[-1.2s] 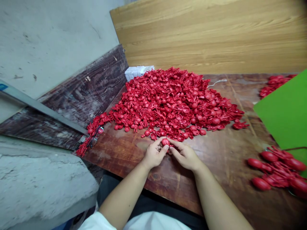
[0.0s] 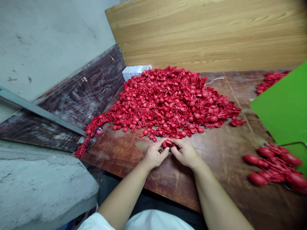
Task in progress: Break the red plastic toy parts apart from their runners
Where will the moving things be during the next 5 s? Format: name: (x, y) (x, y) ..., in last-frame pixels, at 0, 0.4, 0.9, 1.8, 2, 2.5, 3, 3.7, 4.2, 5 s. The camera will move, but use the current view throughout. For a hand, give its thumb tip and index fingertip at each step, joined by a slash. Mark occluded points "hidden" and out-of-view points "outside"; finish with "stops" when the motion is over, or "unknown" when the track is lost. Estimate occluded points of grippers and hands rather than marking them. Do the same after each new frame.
red plastic toy doll: (167, 144) (164, 141) (164, 141) (169, 152) (171, 154) (178, 175) (178, 173) (173, 162) (170, 171) (162, 202)
left hand: (168, 148)/(168, 138) (167, 144)/(163, 135) (167, 145)/(163, 136) (169, 153)/(168, 141) (172, 158)/(174, 144) (193, 188)/(189, 171) (192, 182)/(188, 168) (177, 167)/(177, 157) (173, 183)/(165, 162) (170, 207)/(159, 208)
right hand: (172, 146)/(165, 139) (170, 141)/(166, 133) (167, 143)/(166, 137) (170, 150)/(169, 144) (175, 155)/(168, 141) (188, 179)/(160, 145) (191, 178)/(160, 143) (171, 166)/(160, 140) (176, 164)/(162, 138) (161, 229)/(157, 186)

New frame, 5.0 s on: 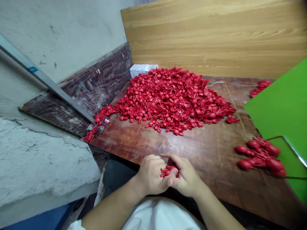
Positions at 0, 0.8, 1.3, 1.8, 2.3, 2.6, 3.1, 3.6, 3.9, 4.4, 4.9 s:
red plastic toy doll: (169, 171) (169, 180) (169, 174) (172, 180) (173, 180) (175, 184) (179, 193) (174, 189) (170, 178) (174, 178) (179, 179)
left hand: (177, 172)/(166, 178) (182, 184)/(165, 185) (169, 172)/(163, 181) (166, 162)/(166, 182) (167, 167)/(163, 176) (170, 174)/(171, 173) (172, 186)/(179, 184) (168, 188)/(173, 183) (172, 185)/(163, 180) (176, 184)/(167, 187) (184, 184)/(174, 188)
right hand: (170, 184)/(164, 162) (161, 202)/(180, 184) (176, 173)/(173, 185) (168, 165)/(167, 184) (173, 175)/(170, 192) (176, 178)/(175, 199) (178, 178)/(172, 197) (175, 157)/(171, 203) (177, 161)/(170, 175) (180, 163)/(172, 169) (181, 154)/(181, 167)

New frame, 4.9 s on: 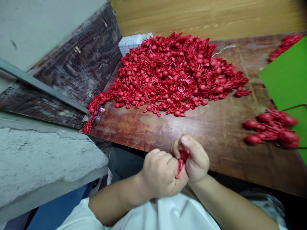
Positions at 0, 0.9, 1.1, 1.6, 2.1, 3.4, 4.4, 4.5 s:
red plastic toy doll: (181, 162) (183, 160) (186, 165) (194, 160) (184, 158) (175, 135) stops
left hand: (186, 167)/(176, 171) (183, 167)/(174, 171) (185, 171)/(174, 174) (194, 179)/(181, 177) (183, 162)/(176, 165) (165, 127)/(164, 136) (148, 99)/(145, 98) (146, 99)/(145, 98)
right hand: (183, 138)/(183, 151) (213, 132)/(185, 143) (214, 127)/(192, 143) (212, 122)/(200, 135) (211, 127)/(193, 140) (176, 115)/(179, 114) (176, 111)/(177, 114) (173, 111)/(174, 115)

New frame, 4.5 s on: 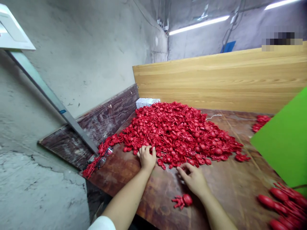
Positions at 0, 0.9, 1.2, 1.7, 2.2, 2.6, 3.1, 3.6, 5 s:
red plastic doll half: hidden (156, 156) (165, 160) (178, 164) (179, 163) (181, 162) (182, 162) (183, 164) (180, 172)
red plastic doll half: hidden (184, 164) (190, 158) (190, 162) (186, 164) (184, 162) (185, 162) (186, 164) (181, 173)
left hand: (153, 148)/(152, 147) (160, 154)/(157, 154) (167, 164)/(165, 153) (180, 165)/(177, 157) (179, 165)/(177, 155) (181, 165)/(181, 156) (182, 166)/(183, 158) (185, 168)/(184, 158) (183, 172)/(182, 175)
right hand: (178, 167)/(179, 171) (182, 158)/(184, 157) (189, 162)/(191, 151) (193, 160)/(191, 155) (186, 164)/(185, 157) (186, 165)/(185, 158) (186, 165)/(185, 158) (186, 164)/(185, 158) (180, 173)/(178, 170)

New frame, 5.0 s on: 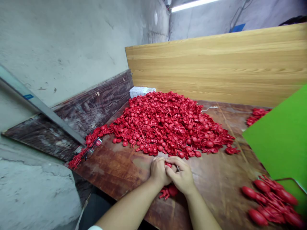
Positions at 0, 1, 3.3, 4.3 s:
red plastic doll half: (168, 165) (172, 174) (173, 168) (171, 169)
red plastic doll half: (169, 165) (173, 174) (174, 170) (172, 170)
left hand: (172, 165)/(170, 167) (177, 176)/(174, 176) unknown
right hand: (168, 165)/(166, 163) (177, 158)/(164, 158) (166, 167)/(155, 161) (162, 162)/(154, 156)

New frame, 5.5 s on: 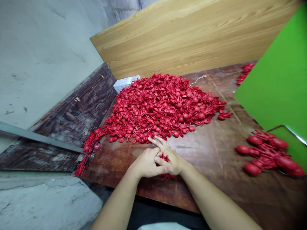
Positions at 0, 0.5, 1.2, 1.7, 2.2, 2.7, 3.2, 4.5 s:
red plastic doll half: (164, 158) (163, 159) (159, 160) (160, 160) (161, 162) (161, 164) (162, 165) (159, 160)
red plastic doll half: (166, 158) (165, 159) (161, 160) (162, 160) (163, 162) (163, 165) (164, 166) (160, 161)
left hand: (171, 171)/(164, 159) (171, 165)/(163, 160) (168, 171)/(156, 162) (169, 167)/(158, 164) (170, 168)/(158, 164) (170, 184)/(156, 166) (170, 178)/(153, 170) (166, 174)/(160, 165)
right hand: (155, 160)/(149, 149) (153, 160)/(150, 159) (151, 166)/(148, 159) (152, 164)/(151, 164) (152, 167)/(147, 156) (152, 171)/(147, 162) (154, 171)/(153, 173) (151, 165)/(151, 166)

